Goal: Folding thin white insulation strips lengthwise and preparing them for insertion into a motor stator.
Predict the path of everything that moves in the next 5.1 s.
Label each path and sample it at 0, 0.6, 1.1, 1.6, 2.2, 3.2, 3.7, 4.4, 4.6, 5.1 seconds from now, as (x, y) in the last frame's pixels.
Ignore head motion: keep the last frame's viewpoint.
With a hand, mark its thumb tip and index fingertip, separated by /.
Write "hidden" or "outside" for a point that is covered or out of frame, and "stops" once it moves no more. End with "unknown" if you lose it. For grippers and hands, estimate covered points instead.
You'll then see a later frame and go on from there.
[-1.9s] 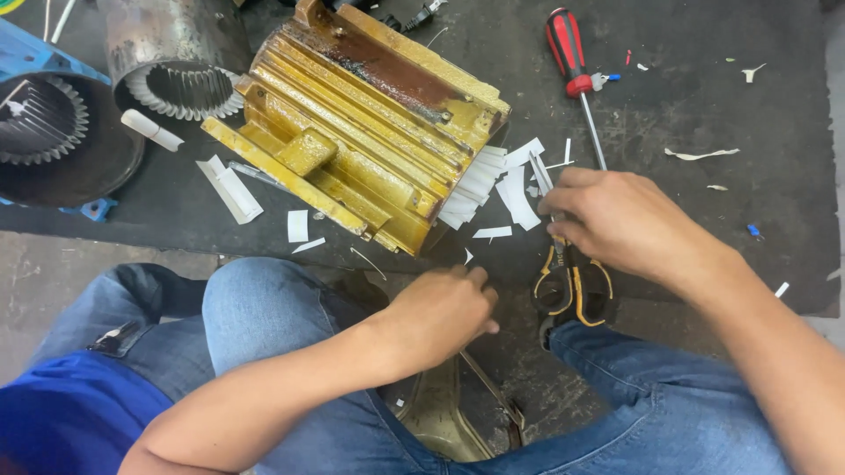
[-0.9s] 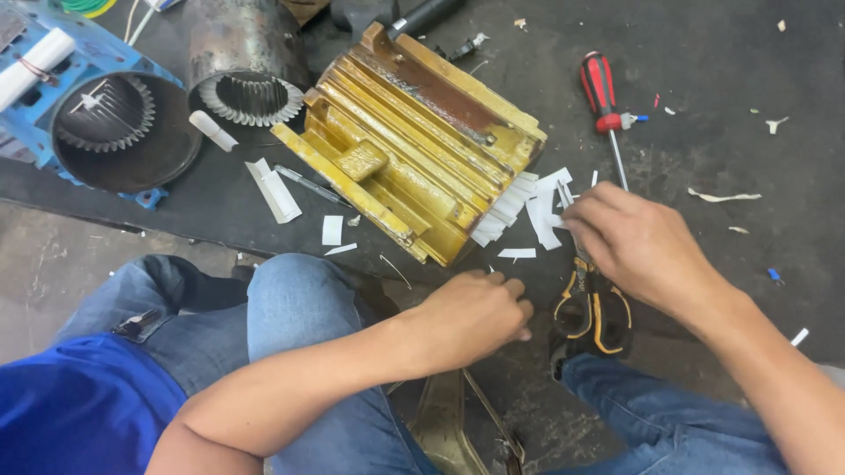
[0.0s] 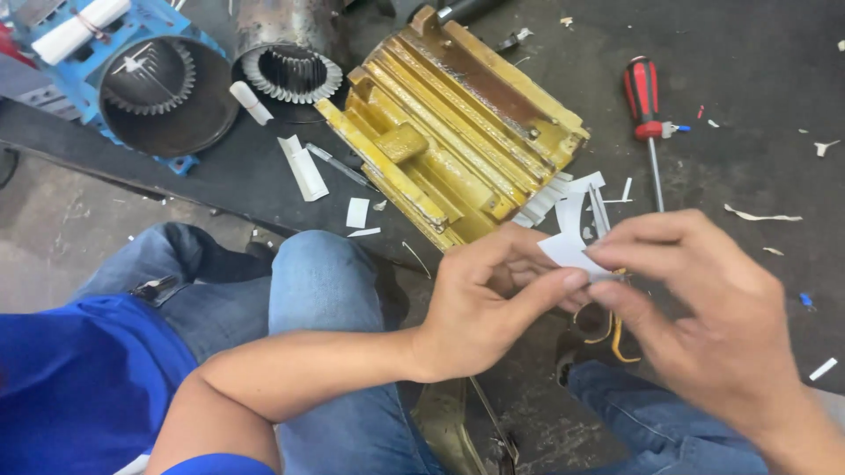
white insulation strip: (570, 253) (574, 274) (591, 280) (597, 280) (593, 271) (581, 268) (581, 276) (583, 270) (569, 278) (565, 277)
left hand: (575, 288)/(566, 267) (577, 284)/(586, 281) (577, 294)/(591, 279) (594, 309)/(601, 241) (581, 281)/(588, 258) (574, 257)/(572, 290) (566, 265)/(561, 270) (566, 261)/(564, 266) (590, 289)/(597, 274) (584, 281)/(589, 287)
right hand: (598, 284)/(596, 253) (597, 310)/(599, 270) (600, 289)/(609, 253) (610, 293)/(611, 259) (603, 276)/(599, 261) (588, 277)/(591, 283) (596, 290)/(579, 280) (601, 285)/(587, 274) (605, 293)/(596, 279) (608, 280)/(602, 283)

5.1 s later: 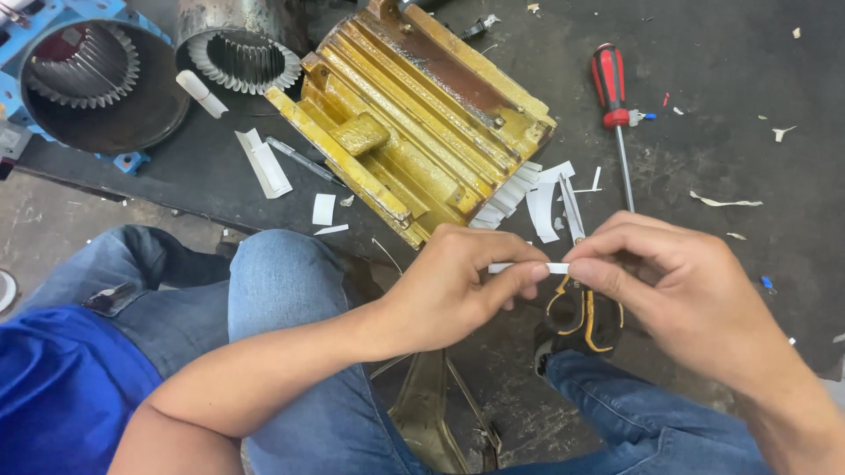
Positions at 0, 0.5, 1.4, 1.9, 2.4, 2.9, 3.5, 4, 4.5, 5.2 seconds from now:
white insulation strip: (531, 268) (529, 269) (520, 273) (524, 272) (527, 271) (549, 269) (638, 250) (576, 273) (555, 265) (547, 266)
left hand: (548, 272)/(554, 278) (551, 269)/(553, 279) (543, 273)/(546, 276) (543, 278)/(549, 272) (547, 284)/(551, 273) (547, 285)/(563, 259) (551, 294)/(563, 260) (538, 274)/(557, 241) (541, 277)/(558, 244) (531, 273)/(543, 256)
right hand: (573, 269)/(568, 272) (562, 259)/(557, 270) (565, 247)/(573, 263) (559, 253)/(571, 266) (575, 251)/(585, 269) (576, 270)/(574, 257) (638, 257)/(638, 240) (558, 286)/(558, 245) (560, 274)/(569, 254) (565, 266)/(560, 260)

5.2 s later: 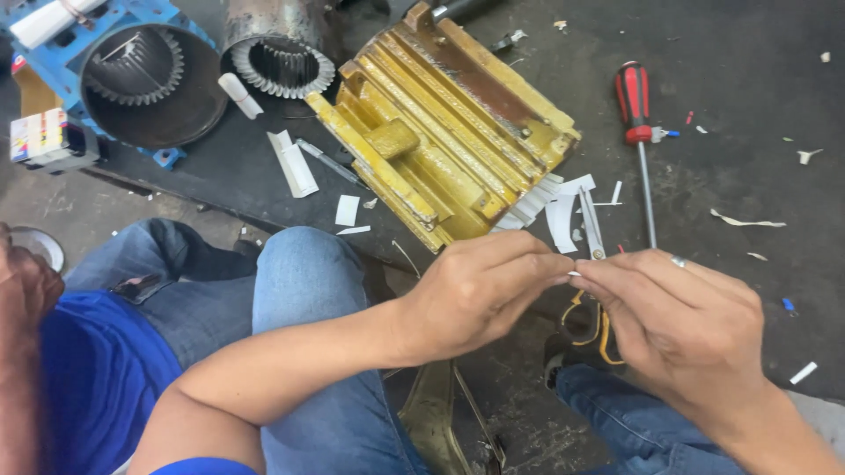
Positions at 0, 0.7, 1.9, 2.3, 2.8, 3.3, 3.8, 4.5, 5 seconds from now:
white insulation strip: (574, 274) (581, 277) (584, 283) (594, 283) (589, 281) (588, 275) (590, 286) (594, 284) (595, 291)
left hand: (560, 280)/(572, 264) (567, 277)/(574, 259) (563, 288)/(579, 270) (580, 306)/(588, 257) (573, 289)/(576, 264) (582, 279)/(577, 262) (574, 279)/(569, 272) (586, 299)/(583, 259) (585, 298)/(585, 268)
right hand: (591, 276)/(586, 270) (583, 280)/(587, 267) (610, 280)/(597, 283) (599, 298)/(595, 274) (594, 291)/(597, 274) (593, 285)/(594, 267) (593, 295)/(593, 281) (614, 296)/(615, 276) (601, 302)/(599, 277)

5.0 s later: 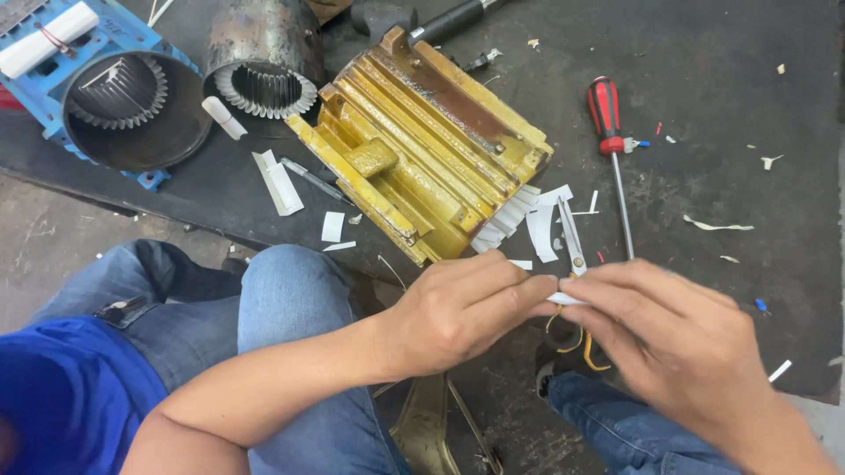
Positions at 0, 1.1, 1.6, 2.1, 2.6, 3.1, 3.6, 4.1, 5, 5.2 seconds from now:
white insulation strip: (564, 300) (569, 286) (551, 203) (529, 203) hidden hidden hidden hidden hidden hidden
white insulation strip: (539, 232) (539, 232) (539, 232) (539, 232) (539, 232) (557, 240) (591, 228) (537, 285) (527, 286) (526, 287)
left hand: (553, 307)/(551, 278) (524, 288)/(541, 265) (481, 218)/(483, 182) (490, 232)/(495, 208) (497, 233)/(500, 216) (500, 237)/(505, 222) (515, 268)/(518, 241) (539, 298)/(540, 299) (534, 304)/(541, 271) (528, 293)/(537, 277)
right hand: (571, 309)/(568, 286) (575, 320)/(572, 278) (578, 218)/(587, 210) (538, 206)/(551, 190) (554, 263)/(553, 256) (566, 265)/(578, 257) (608, 227)/(613, 228) (555, 293)/(558, 267) (554, 296)/(558, 277) (545, 305)/(545, 281)

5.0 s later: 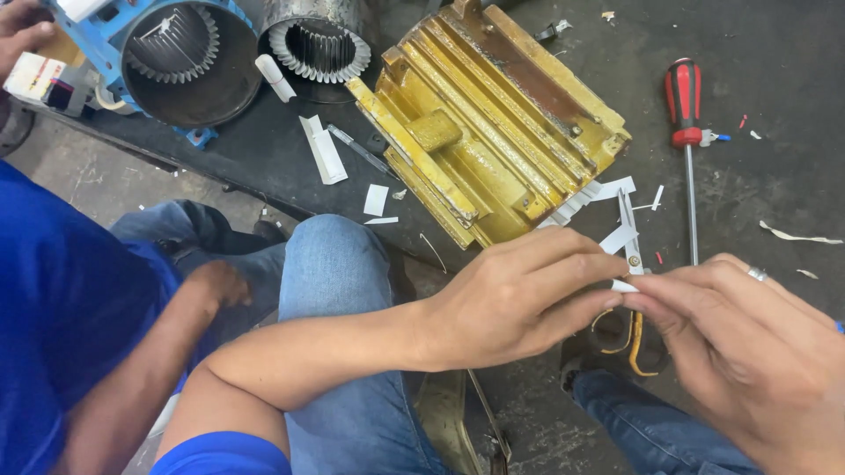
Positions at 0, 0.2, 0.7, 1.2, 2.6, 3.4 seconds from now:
white insulation strip: (625, 286) (621, 289) (657, 283) (676, 297) (679, 300) (693, 304)
left hand: (612, 303)/(623, 268) (605, 291)/(616, 274) (641, 309)/(630, 273) (685, 290)/(659, 255) (624, 303)/(621, 311) (620, 303)/(625, 295)
right hand: (627, 295)/(635, 276) (616, 304)/(618, 279) (634, 307)/(629, 289) (639, 313)/(629, 293) (636, 316)/(616, 302) (645, 320)/(644, 303)

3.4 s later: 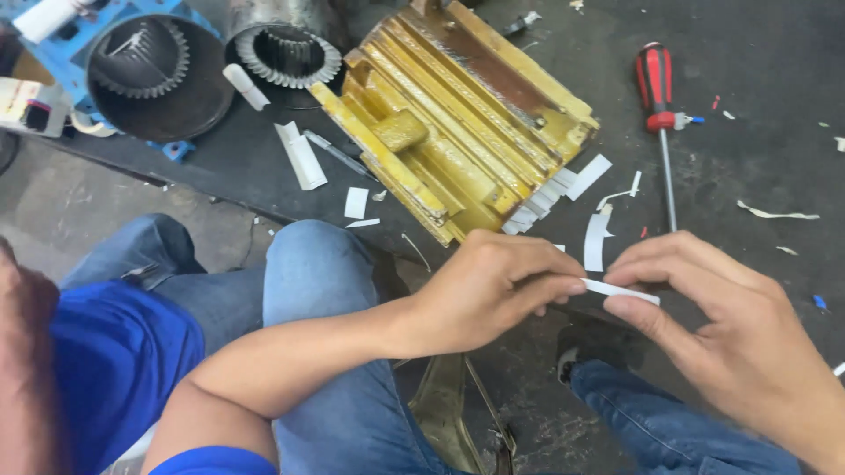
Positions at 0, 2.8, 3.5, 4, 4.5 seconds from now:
white insulation strip: (621, 292) (608, 288) (583, 281) (562, 256) (590, 271)
left hand: (583, 294)/(590, 285) (582, 286)/(578, 267) (571, 284)/(572, 274) (559, 270)/(567, 256) (560, 276)/(564, 260)

